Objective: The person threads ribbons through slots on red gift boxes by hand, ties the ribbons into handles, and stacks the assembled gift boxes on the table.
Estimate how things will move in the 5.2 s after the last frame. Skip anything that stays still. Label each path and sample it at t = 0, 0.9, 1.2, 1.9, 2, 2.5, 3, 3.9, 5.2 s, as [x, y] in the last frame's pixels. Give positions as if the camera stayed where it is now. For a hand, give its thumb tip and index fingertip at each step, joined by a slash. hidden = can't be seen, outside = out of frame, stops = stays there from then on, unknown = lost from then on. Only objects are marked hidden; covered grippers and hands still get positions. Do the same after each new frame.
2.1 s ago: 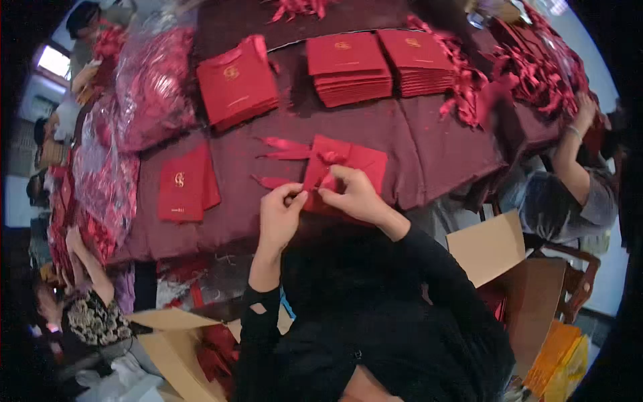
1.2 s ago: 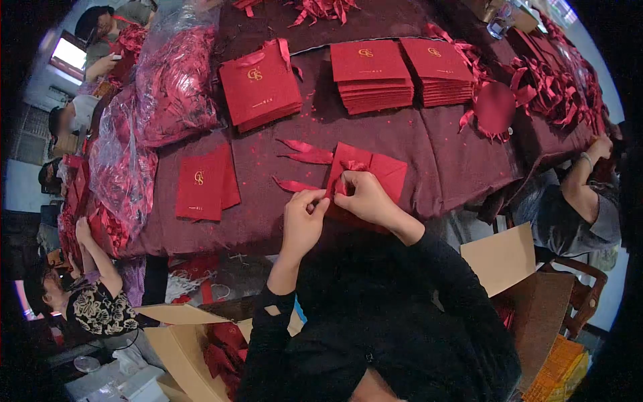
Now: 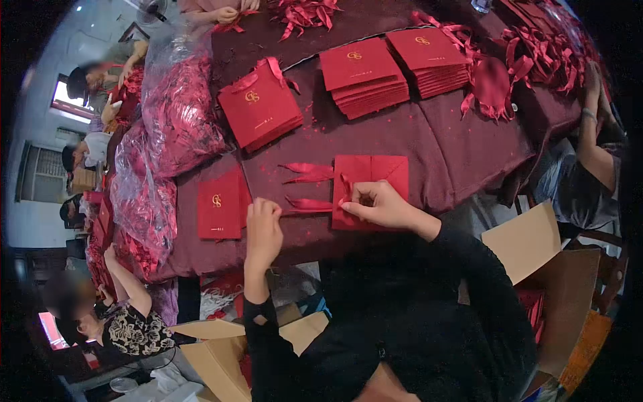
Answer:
red paper gift bag with gold logo: [371, 192] [250, 99] [255, 99] stops
red paper gift bag with gold logo: [219, 208] [219, 208] [219, 208] [222, 211] [228, 214] [331, 211] [360, 209] [359, 206] [364, 212]
red satin ribbon: [340, 196] [227, 42] [240, 74] stops
red satin ribbon: hidden hidden hidden hidden hidden hidden [473, 103] hidden [381, 190]
left hand: [278, 212]/[277, 211] [184, 153]/[196, 154] [231, 115]/[219, 109] [219, 188]/[201, 181] [229, 198]/[204, 190] [313, 194]/[283, 177] [350, 183]/[339, 172] [356, 183]/[332, 171] [335, 187]/[337, 180]
right hand: [345, 207]/[359, 208] [261, 75]/[269, 63] [264, 84]/[279, 69] [251, 182]/[254, 159] [257, 207]/[264, 189] [330, 191]/[335, 187] [474, 119]/[468, 111] [537, 64]/[526, 47] [350, 186]/[354, 182]

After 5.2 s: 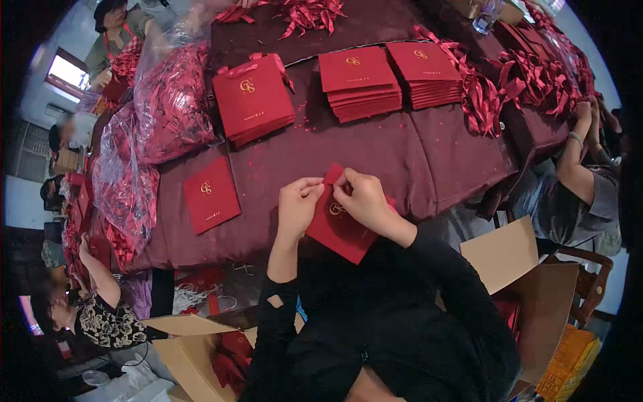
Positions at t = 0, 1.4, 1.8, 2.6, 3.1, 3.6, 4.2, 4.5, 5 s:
red paper gift bag with gold logo: [348, 214] [353, 210] [354, 210] [348, 190] [347, 191] [345, 188] [347, 182] stops
red satin ribbon: [367, 193] [356, 189] [352, 185] [355, 185] [388, 197] [359, 170] [346, 173] [341, 171] [336, 170]
left hand: [322, 187]/[324, 181] [287, 166]/[291, 168] [287, 167]/[287, 165] [324, 201]/[303, 185] [313, 200]/[303, 189] [308, 200]/[301, 187] [309, 201]/[304, 189] [308, 202]/[304, 190] [304, 203]/[305, 192]
right hand: [337, 187]/[341, 184] [340, 194]/[344, 184] [337, 193]/[342, 186] [378, 206]/[371, 199] [421, 227]/[407, 238] [338, 196]/[335, 189] [320, 198]/[326, 194] [314, 199]/[324, 198] [316, 200]/[320, 193]

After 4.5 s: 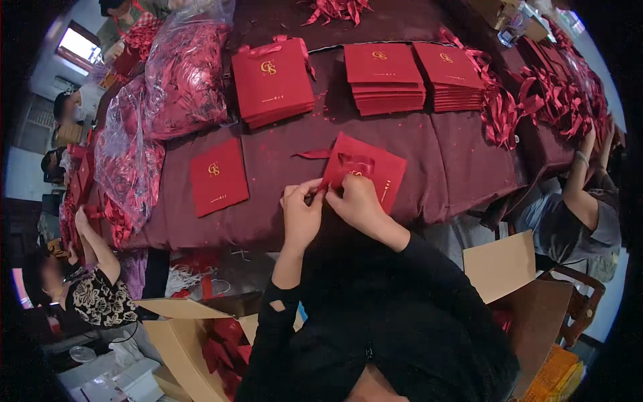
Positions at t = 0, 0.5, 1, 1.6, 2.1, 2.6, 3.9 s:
red satin ribbon: [359, 165] [355, 164] [359, 166] [358, 167] [358, 167] [357, 169] [337, 167]
left hand: [321, 193]/[319, 180] [317, 193]/[319, 182] [318, 193]/[321, 184] [316, 193]/[318, 183] [319, 194]/[321, 183] [320, 196]/[323, 186] [308, 156]/[313, 149]
right hand: [329, 191]/[338, 190] [331, 192]/[335, 185] [333, 195]/[339, 188] [334, 195]/[336, 190] [332, 189]/[333, 186] [331, 193]/[334, 186] [340, 187]/[340, 175]

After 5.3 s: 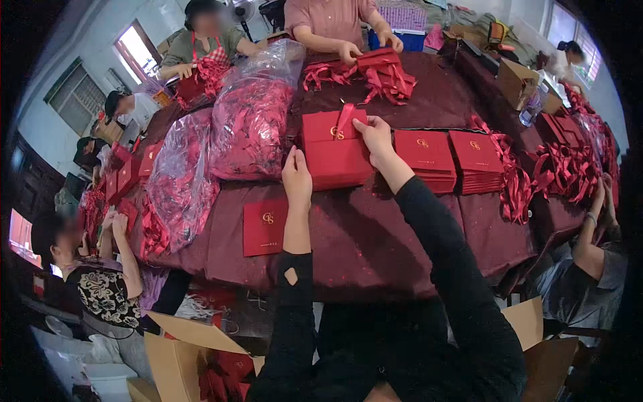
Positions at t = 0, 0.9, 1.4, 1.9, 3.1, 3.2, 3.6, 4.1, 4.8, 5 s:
red satin ribbon: [345, 116] [351, 124] [349, 116] [338, 124] [331, 127] stops
left hand: [297, 150]/[294, 146] [324, 171]/[315, 157] [308, 163]/[300, 151] [310, 162]/[297, 151] [315, 163]/[299, 152] [315, 161]/[299, 151] [316, 160]/[299, 150] [316, 161]/[298, 150] [316, 163]/[301, 154] [317, 165]/[301, 157]
right hand: [354, 119]/[357, 119] [306, 137]/[311, 128] [300, 134]/[308, 127] [346, 145]/[368, 131] [348, 145]/[365, 133] [349, 144]/[364, 133] [350, 144]/[365, 140] [353, 145]/[368, 139] [349, 146]/[360, 147] [349, 146]/[361, 147]

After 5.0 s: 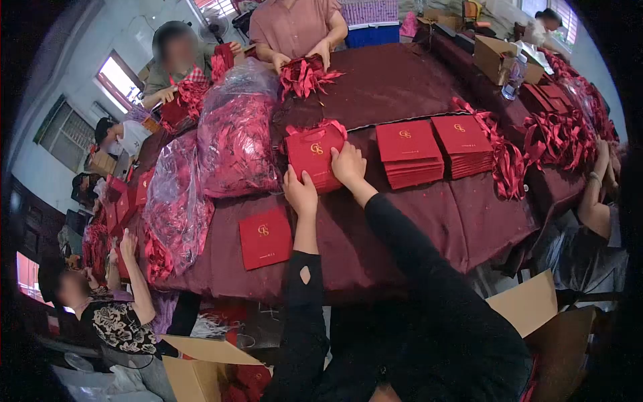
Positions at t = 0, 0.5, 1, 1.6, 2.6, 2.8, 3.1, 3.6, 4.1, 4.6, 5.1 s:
red paper gift bag with gold logo: [265, 238] [265, 238] [265, 238] [265, 238] [269, 239] [280, 245] [334, 253] [390, 247] [391, 255] [383, 262] [379, 264]
red satin ribbon: hidden hidden hidden hidden hidden hidden hidden hidden hidden [520, 163] [381, 249]
left hand: [303, 171]/[287, 166] [299, 168]/[279, 162] [299, 160]/[281, 151] [295, 154]/[284, 147] [282, 236]/[249, 225] [287, 243]/[250, 228] [320, 251]/[292, 242] [395, 238]/[382, 214] [397, 238]/[378, 221] [378, 241]/[362, 231] [367, 251]/[371, 243]
right hand: [332, 149]/[345, 148] [332, 139]/[345, 139] [331, 138]/[345, 131] [300, 138]/[302, 125] [284, 143]/[288, 126] [302, 236]/[295, 210] [345, 230]/[336, 214] [401, 226]/[397, 212] [494, 188]/[499, 186] [536, 153]/[531, 154] [392, 245]/[386, 239]

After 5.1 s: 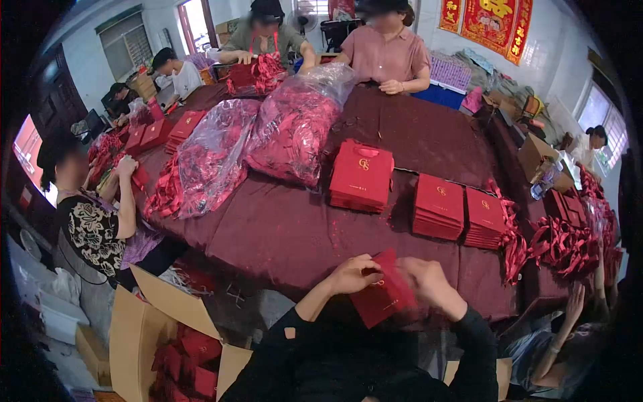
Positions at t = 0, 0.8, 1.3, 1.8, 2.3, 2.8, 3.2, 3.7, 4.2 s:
red satin ribbon: [390, 274] [380, 276] [383, 282] [386, 281] [397, 283] [406, 296] [401, 296] [408, 279] [404, 279]
left hand: [374, 273]/[380, 268] [374, 256]/[375, 256] [376, 266]/[373, 263] [380, 268]/[381, 261] [381, 268]/[379, 262] [375, 264]/[372, 252] [378, 267]/[379, 257] [378, 265]/[379, 257] [371, 264]/[375, 254]
right hand: [405, 272]/[402, 265] [400, 301]/[401, 292] [376, 250]/[384, 242] [373, 248]/[373, 240] [408, 240]/[404, 239] [403, 268]/[404, 266] [392, 264]/[393, 263] [388, 261]/[391, 260] [384, 259]/[387, 261]

